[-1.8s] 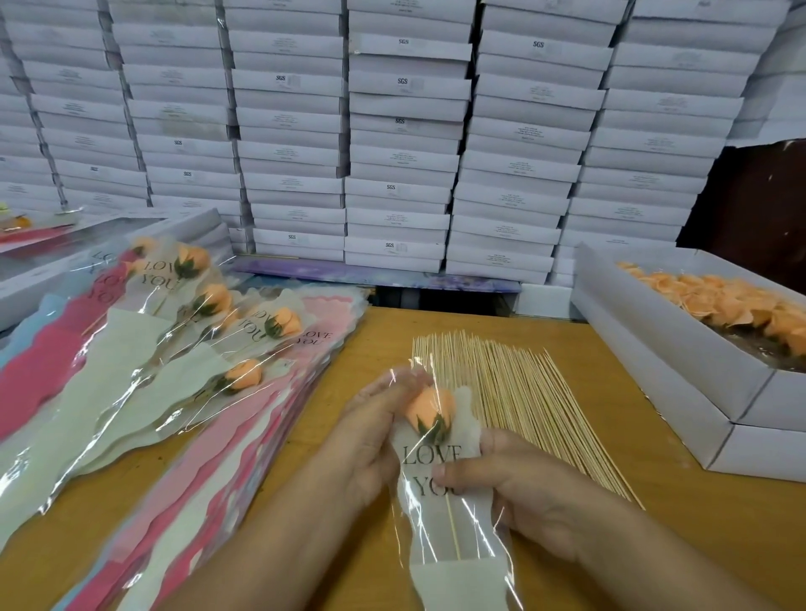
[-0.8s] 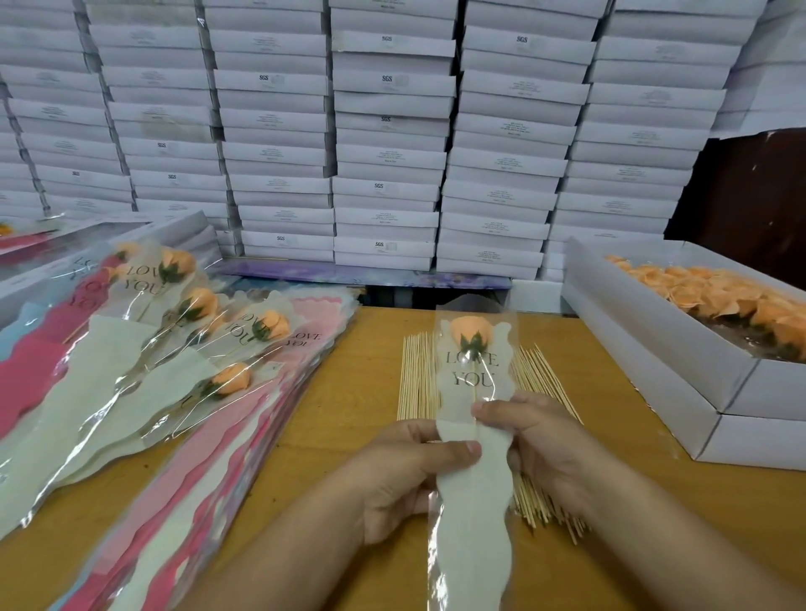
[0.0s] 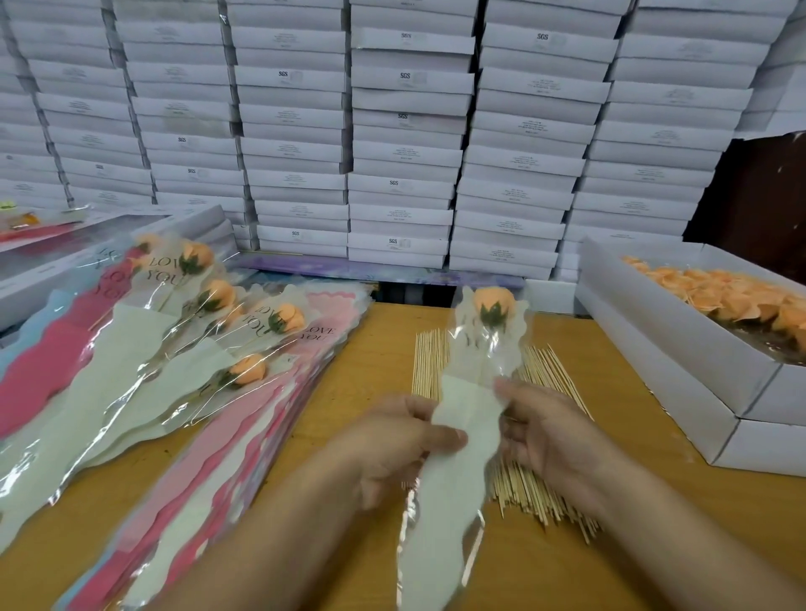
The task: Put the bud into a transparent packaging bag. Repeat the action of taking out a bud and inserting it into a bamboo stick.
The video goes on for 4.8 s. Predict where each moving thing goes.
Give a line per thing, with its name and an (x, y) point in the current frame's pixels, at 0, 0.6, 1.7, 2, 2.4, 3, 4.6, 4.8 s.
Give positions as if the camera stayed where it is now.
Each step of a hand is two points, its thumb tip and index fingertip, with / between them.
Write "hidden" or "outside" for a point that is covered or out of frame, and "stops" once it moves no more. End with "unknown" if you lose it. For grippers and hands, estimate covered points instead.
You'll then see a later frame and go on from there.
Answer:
orange rose in clear sleeve with pale green liner: (462, 426) (176, 344) (197, 335) (201, 334) (229, 340) (157, 397) (192, 369) (192, 369)
left hand: (463, 441)/(462, 429) (180, 342)/(169, 311) (193, 356)/(183, 337) (194, 356)/(180, 331) (225, 358)/(209, 333) (269, 344)/(264, 329) unknown
right hand: (490, 381)/(471, 385) (506, 378)/(487, 381) (507, 384)/(486, 381) stops

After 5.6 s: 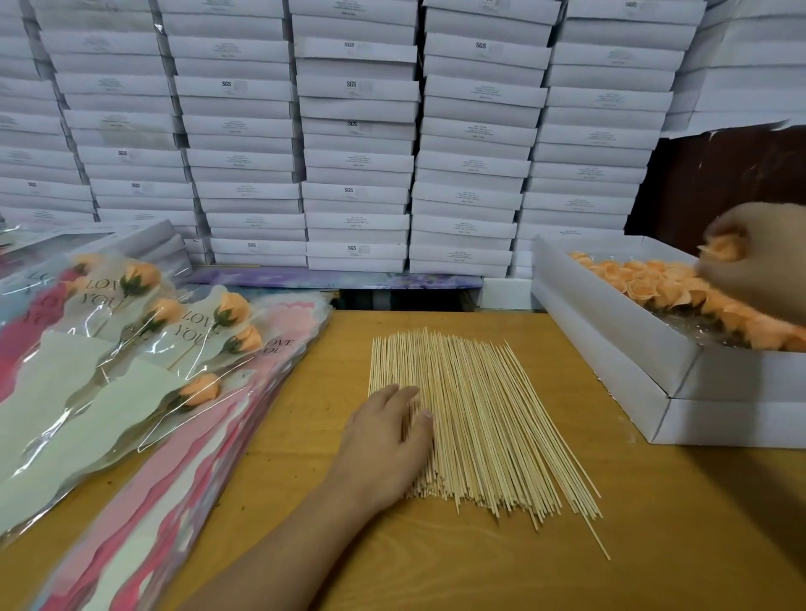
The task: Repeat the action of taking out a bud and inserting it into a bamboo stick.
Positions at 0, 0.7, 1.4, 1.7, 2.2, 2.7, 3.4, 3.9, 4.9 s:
orange rose bud: hidden (454, 407) (411, 384) (408, 381) (400, 379) (377, 367) (320, 351) stops
thin bamboo stick: hidden hidden hidden hidden hidden (482, 404) (466, 372) (460, 397) (455, 402)

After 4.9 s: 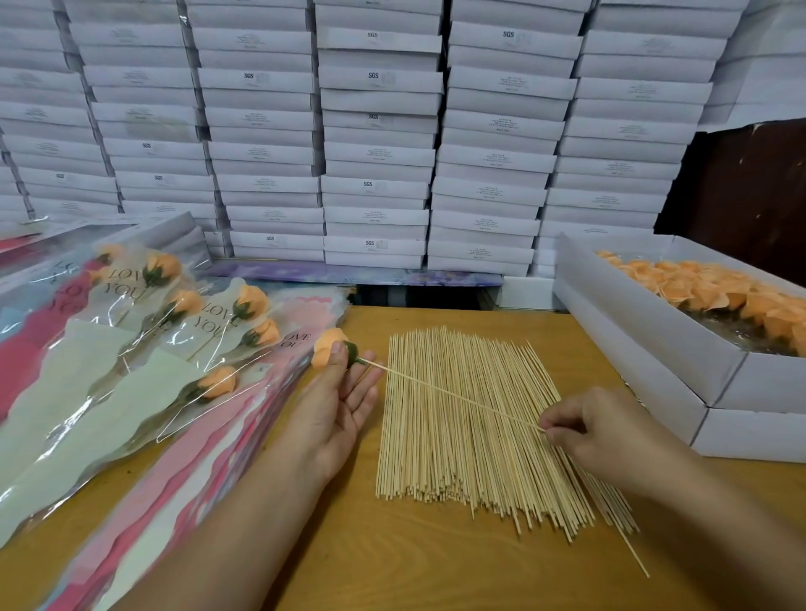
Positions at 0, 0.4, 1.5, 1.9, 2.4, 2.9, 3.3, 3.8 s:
left hand: (349, 344)/(362, 346) (340, 343)/(352, 343) (339, 344)/(354, 348) (338, 345)/(354, 349) (339, 345)/(355, 350) (346, 345)/(358, 349) (351, 345)/(363, 347) (357, 360)/(362, 357)
right hand: (540, 431)/(534, 445) (540, 430)/(532, 431) (542, 430)/(530, 430) (543, 432)/(533, 432) (543, 432)/(530, 428) (540, 430)/(528, 426) (538, 430)/(526, 432) (541, 424)/(528, 424)

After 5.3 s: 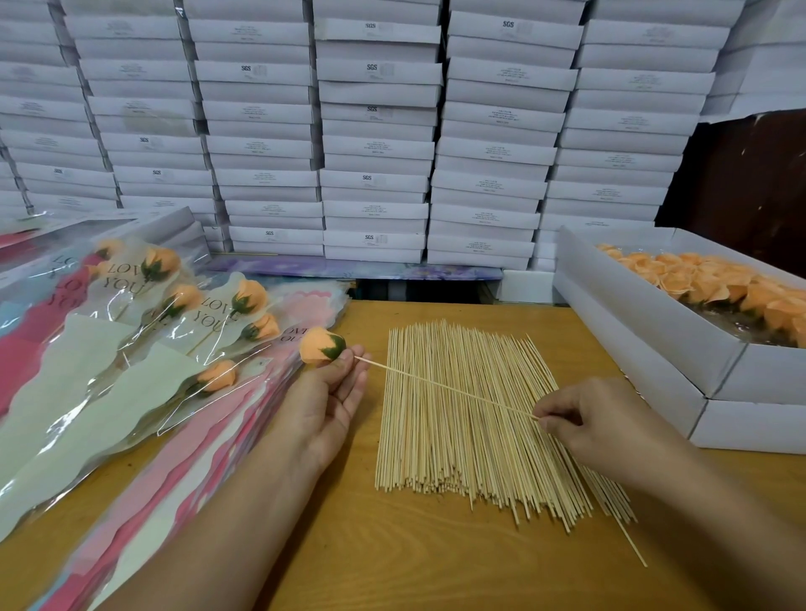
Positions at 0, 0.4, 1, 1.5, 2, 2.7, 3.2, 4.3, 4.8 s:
orange rose bud: (321, 346) (315, 342) (309, 340) (305, 340) (308, 341) (308, 338) (315, 340) (388, 335) (434, 297)
thin bamboo stick: (469, 394) (458, 407) (454, 397) (450, 391) (450, 397) (443, 387) (452, 397) (423, 477) (458, 455)
left hand: (356, 361)/(358, 349) (350, 358)/(352, 349) (346, 352)/(345, 342) (343, 350)/(339, 341) (343, 352)/(333, 337) (346, 348)/(337, 335) (352, 351)/(338, 337) (403, 365)/(406, 357) (365, 356)/(381, 352)
right hand: (535, 419)/(521, 418) (519, 432)/(525, 461) (508, 412)/(510, 431) (502, 417)/(514, 429) (506, 415)/(509, 434) (493, 414)/(496, 415) (507, 411)/(504, 421) (415, 510)/(406, 491) (448, 476)/(438, 453)

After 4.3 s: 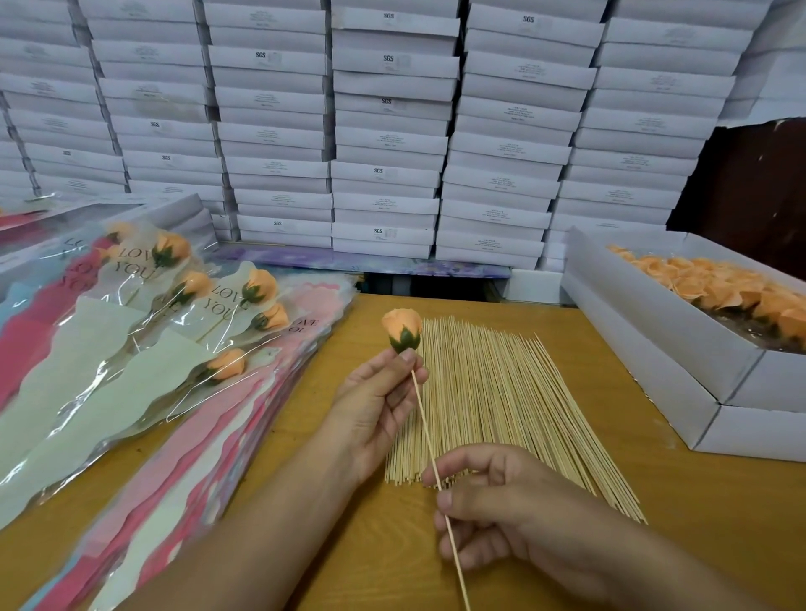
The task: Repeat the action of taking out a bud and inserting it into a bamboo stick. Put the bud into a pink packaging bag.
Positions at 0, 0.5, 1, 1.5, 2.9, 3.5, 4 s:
orange rose bud: (403, 329) (452, 292) (545, 261) (542, 257) (538, 256) (534, 256) (527, 259)
thin bamboo stick: (436, 472) (473, 451) (541, 430) stops
light pink LOVE YOU packaging bag: (206, 423) (206, 423) (206, 423) (275, 364) (282, 350) (278, 346) (199, 418)
left hand: (417, 360)/(419, 351) (377, 349)/(392, 346) (289, 375)/(291, 366) (287, 373)/(261, 380) (271, 359)/(247, 385) (250, 364)/(249, 369) (296, 362)/(293, 365)
right hand: (428, 504)/(418, 485) (462, 472)/(452, 449) (536, 408)/(517, 386) (535, 412)/(517, 392) stops

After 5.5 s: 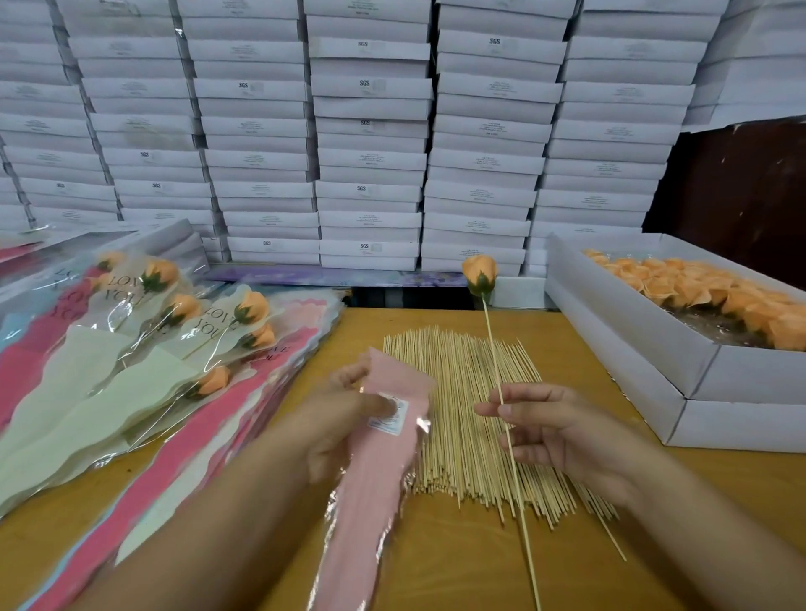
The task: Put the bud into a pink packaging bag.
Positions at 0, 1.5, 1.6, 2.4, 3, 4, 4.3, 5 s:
orange rose bud: (480, 275) (444, 285) (459, 273) (474, 269) (529, 124) (467, 196) (456, 222) (466, 233)
thin bamboo stick: (508, 435) (493, 441) (495, 434) (500, 432) (511, 268) (463, 342) (452, 367) (458, 399)
light pink LOVE YOU packaging bag: (375, 466) (439, 527) (445, 546) (438, 553) (435, 566) (438, 562) (437, 563) (425, 573)
left hand: (393, 416)/(397, 371) (440, 404)/(445, 407) (445, 421)/(452, 419) (460, 442)/(448, 422) (466, 458)/(454, 435) (456, 435)/(446, 420) (455, 431)/(434, 411) (464, 445)/(456, 424)
right hand: (497, 420)/(481, 404) (481, 431)/(466, 415) (483, 424)/(469, 407) (489, 413)/(478, 393) (507, 251)/(504, 242) (455, 324)/(456, 322) (442, 352)/(442, 349) (454, 310)/(451, 312)

